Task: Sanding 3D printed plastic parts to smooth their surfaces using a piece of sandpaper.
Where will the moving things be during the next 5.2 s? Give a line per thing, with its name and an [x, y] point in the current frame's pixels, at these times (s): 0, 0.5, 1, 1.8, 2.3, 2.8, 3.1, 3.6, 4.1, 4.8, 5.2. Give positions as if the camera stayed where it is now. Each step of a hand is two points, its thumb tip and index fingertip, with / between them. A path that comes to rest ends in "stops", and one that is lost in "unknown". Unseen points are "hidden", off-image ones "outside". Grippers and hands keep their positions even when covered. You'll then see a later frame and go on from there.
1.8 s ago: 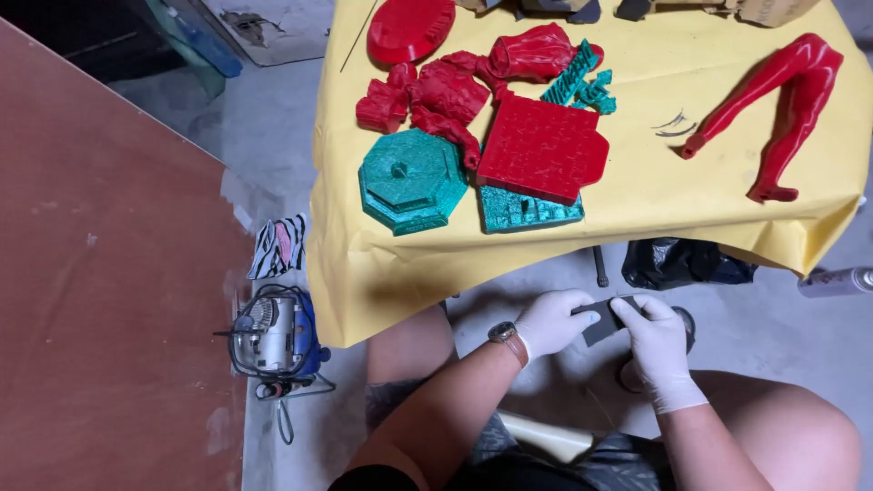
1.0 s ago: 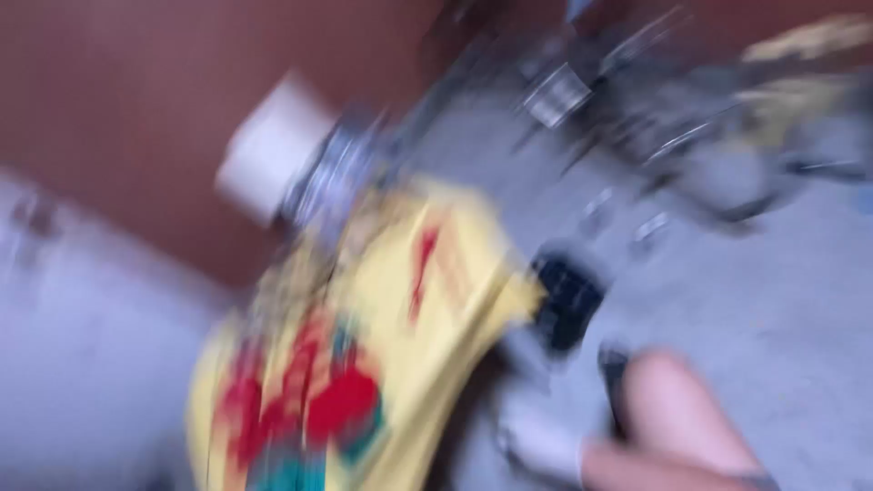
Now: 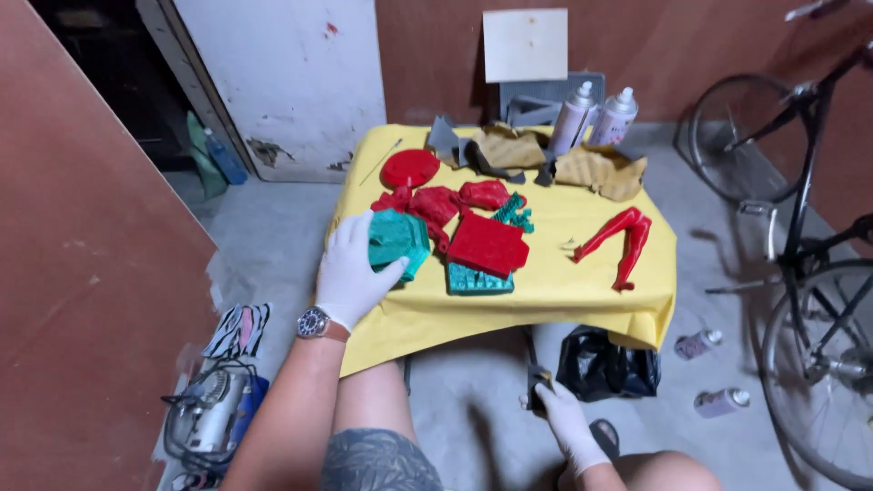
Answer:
green octagonal 3D printed base: [394, 244] [413, 289] [486, 375] [512, 406] [514, 405] [515, 416] [504, 410] [507, 418] [513, 434] [501, 425] [491, 432]
small folded dark sandpaper piece: [536, 391] [549, 376] [585, 381] [551, 383] [552, 383] [551, 397] [540, 378] [539, 381] [550, 385] [523, 386] [508, 387]
left hand: [404, 261]/[372, 210] [375, 288]/[394, 268] [459, 364]/[474, 336] [526, 385]/[520, 365] [530, 382]/[513, 359] [536, 395]/[524, 374] [521, 369]/[518, 367] [525, 376]/[531, 386] [528, 392]/[527, 401] [522, 378]/[528, 386] [521, 361]/[530, 388]
right hand: [538, 385]/[529, 383] [552, 378]/[546, 360] [581, 382]/[586, 367] [557, 385]/[559, 373] [547, 387]/[560, 364] [563, 388]/[569, 385] [529, 406]/[541, 364] [525, 399]/[535, 364] [554, 393]/[549, 369] [527, 401]/[523, 370] [509, 405]/[508, 371]

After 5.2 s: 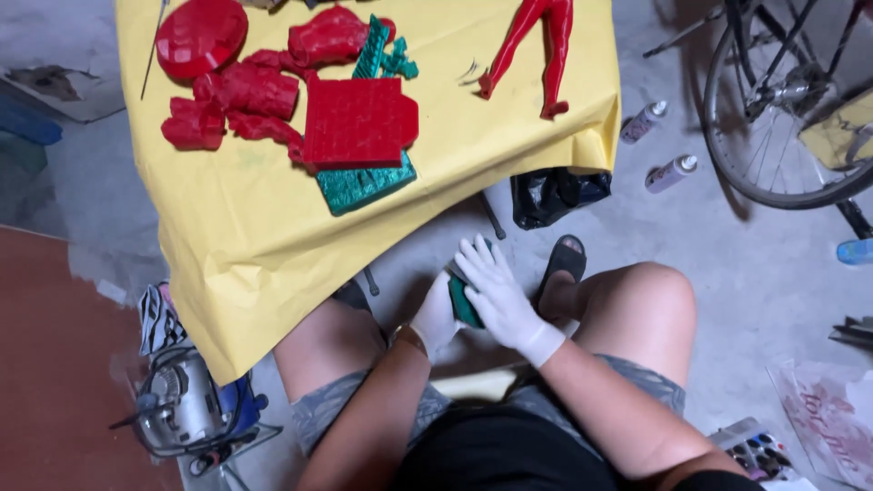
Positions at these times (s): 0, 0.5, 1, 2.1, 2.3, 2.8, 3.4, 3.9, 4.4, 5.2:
green octagonal 3D printed base: [465, 300] [476, 285] [481, 287] [471, 288] [469, 289] [472, 289] [477, 270] [475, 252] [461, 261] [460, 273]
small folded dark sandpaper piece: [461, 270] hidden hidden [476, 258] [473, 259] [479, 259] [497, 254] [495, 221] [476, 226] [486, 216]
left hand: [466, 236]/[486, 256] [467, 247]/[486, 263] [475, 251]/[486, 258] [473, 263]/[470, 254] [476, 263]/[467, 250] [475, 262]/[467, 250] [485, 263]/[472, 205] [479, 239]/[468, 195] [469, 224]/[472, 203] [463, 238]/[467, 222]
right hand: [468, 288]/[456, 254] [484, 258]/[478, 225] [496, 251]/[488, 220] [493, 267]/[477, 255] [489, 267]/[472, 255] [492, 266]/[480, 251] [530, 304]/[489, 261] [544, 263]/[497, 213] [488, 277]/[454, 240] [504, 262]/[470, 235]

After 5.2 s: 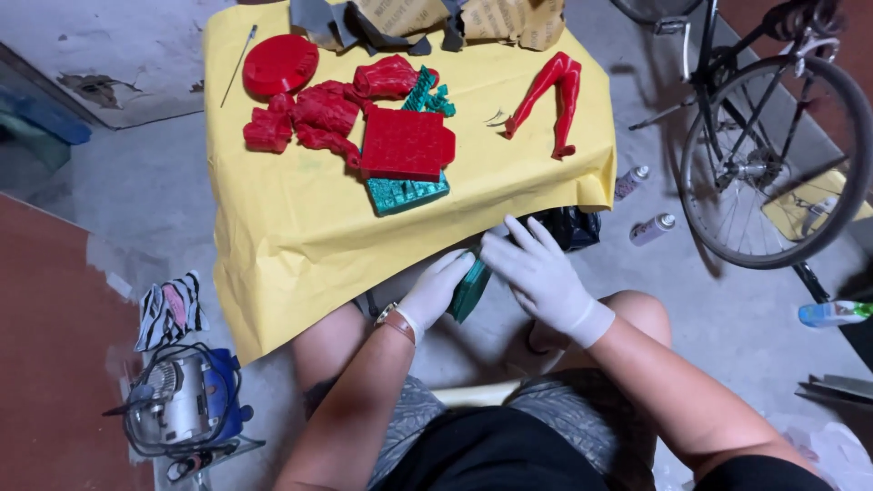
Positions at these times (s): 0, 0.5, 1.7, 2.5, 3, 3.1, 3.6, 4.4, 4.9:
green octagonal 3D printed base: [471, 285] [472, 282] [474, 286] [475, 290] [479, 285] [480, 284] [471, 292] [476, 282] [493, 283]
small folded dark sandpaper piece: [496, 237] [470, 256] [486, 245] [503, 245] [512, 245] [501, 246] [480, 271] [504, 263] [510, 262]
left hand: [477, 253]/[479, 243] [469, 247]/[486, 246] [478, 237]/[489, 233] [475, 256]/[478, 252] [473, 270]/[478, 248] [474, 275]/[479, 246] [495, 300]/[478, 244] [492, 302]/[471, 239] [509, 330]/[488, 240]
right hand: [509, 279]/[482, 252] [474, 296]/[448, 268] [492, 270]/[468, 243] [504, 274]/[488, 247] [524, 249]/[509, 230] [510, 260]/[496, 235] [502, 290]/[475, 263] [512, 273]/[497, 244] [517, 275]/[507, 244]

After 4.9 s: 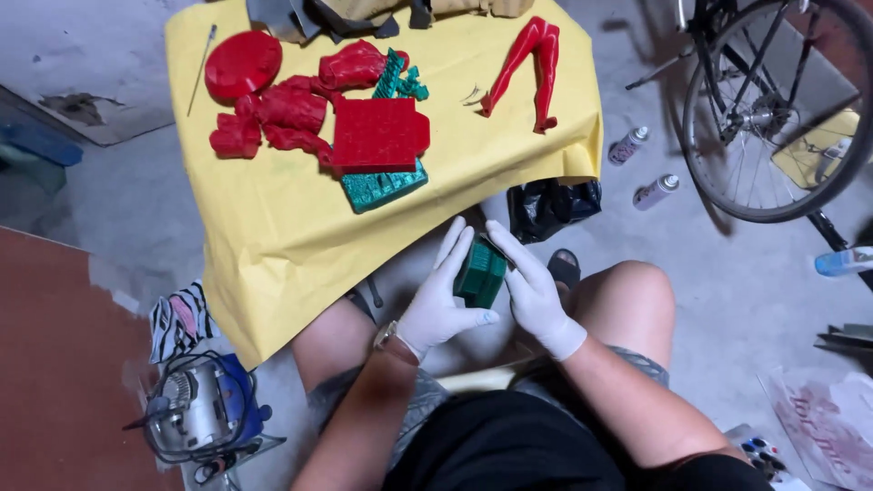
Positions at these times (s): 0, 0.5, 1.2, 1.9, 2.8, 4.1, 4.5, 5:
green octagonal 3D printed base: [480, 271] [472, 275] [459, 271] [461, 272] [468, 280] [473, 283] [472, 281] [472, 273]
small folded dark sandpaper piece: [496, 248] [480, 259] [472, 283] hidden hidden [478, 267] [476, 267] [486, 256]
left hand: [500, 318]/[472, 228] [496, 306]/[465, 232] [480, 302]/[457, 232] [481, 294]/[454, 230] [480, 296]/[458, 235] [487, 288]/[472, 262] [482, 290]/[471, 264] [476, 286]/[464, 259]
right hand: [504, 261]/[492, 230] [502, 289]/[476, 254] [497, 305]/[456, 275] [498, 271]/[465, 248] [503, 254]/[479, 234] [495, 276]/[469, 256] [502, 277]/[469, 263] [504, 263]/[476, 243]

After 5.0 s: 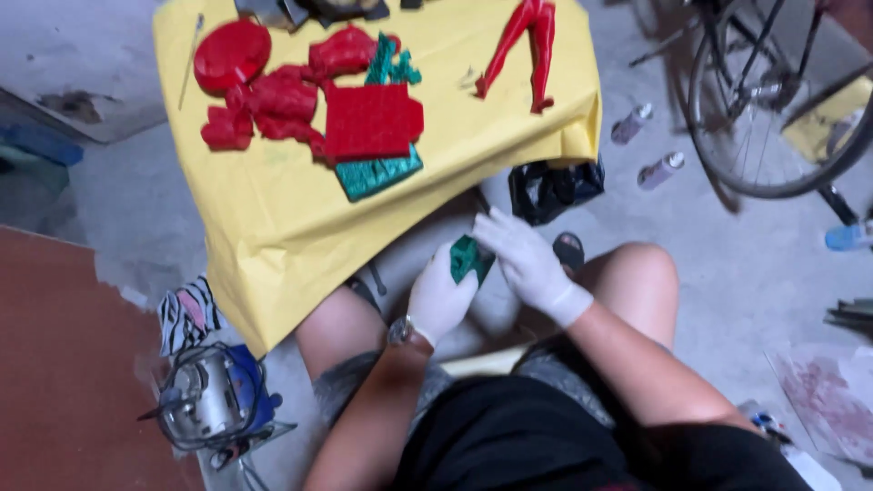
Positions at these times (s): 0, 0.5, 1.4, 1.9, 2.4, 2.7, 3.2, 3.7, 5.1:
green octagonal 3D printed base: [471, 259] [464, 254] [462, 251] [451, 252] [458, 254] [461, 253] [457, 254] [462, 252] [452, 251]
small folded dark sandpaper piece: [484, 241] [492, 233] [516, 210] [468, 245] [476, 235] [482, 234] [469, 241] [496, 219] [464, 237]
left hand: [474, 272]/[462, 246] [467, 273]/[456, 238] [463, 270]/[442, 235] [466, 267]/[448, 234] [468, 269]/[449, 238] [467, 270]/[453, 240] [468, 269]/[454, 237] [462, 266]/[441, 232] [459, 259]/[435, 224]
right hand: [503, 248]/[474, 230] [512, 244]/[482, 224] [527, 221]/[512, 193] [481, 253]/[461, 231] [494, 239]/[469, 223] [503, 240]/[473, 223] [498, 254]/[461, 238] [508, 227]/[490, 201] [490, 244]/[453, 224]

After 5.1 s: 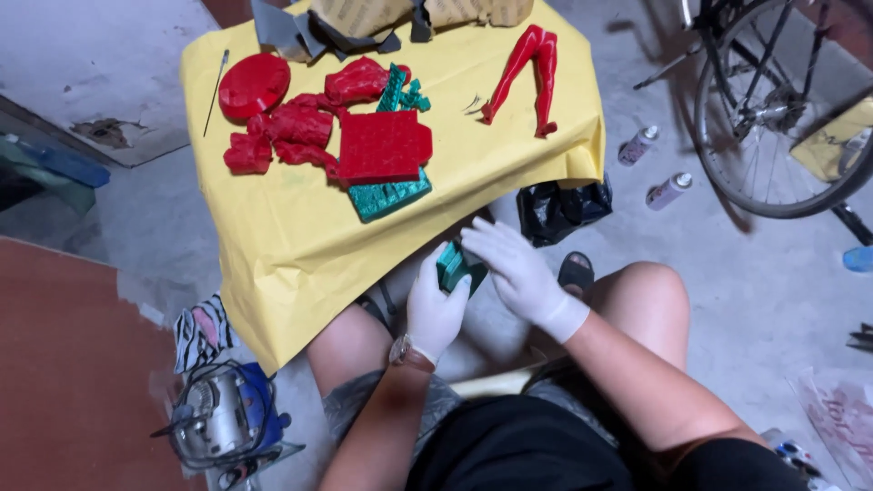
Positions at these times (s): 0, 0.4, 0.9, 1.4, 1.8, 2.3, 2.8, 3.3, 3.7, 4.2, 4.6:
green octagonal 3D printed base: [460, 267] [465, 260] [465, 259] [464, 260] [471, 249] [471, 276] [466, 266] [461, 269] [463, 273] stops
small folded dark sandpaper piece: [472, 254] [507, 223] [488, 229] [493, 232] [491, 216] [475, 239] [476, 231] [467, 240] [471, 243] [477, 244] [477, 249]
left hand: [467, 276]/[443, 241] [464, 274]/[440, 239] [468, 271]/[441, 238] [465, 274]/[441, 237] [476, 268]/[448, 235] [476, 279]/[460, 256] [466, 269]/[455, 249] [464, 272]/[454, 253] stops
right hand: [497, 261]/[461, 241] [532, 227]/[505, 198] [507, 242]/[479, 219] [514, 238]/[486, 215] [507, 231]/[490, 207] [495, 250]/[466, 234] [497, 248]/[468, 222] [484, 254]/[460, 233] [480, 259]/[465, 235] [486, 257]/[470, 233] [485, 261]/[472, 238]

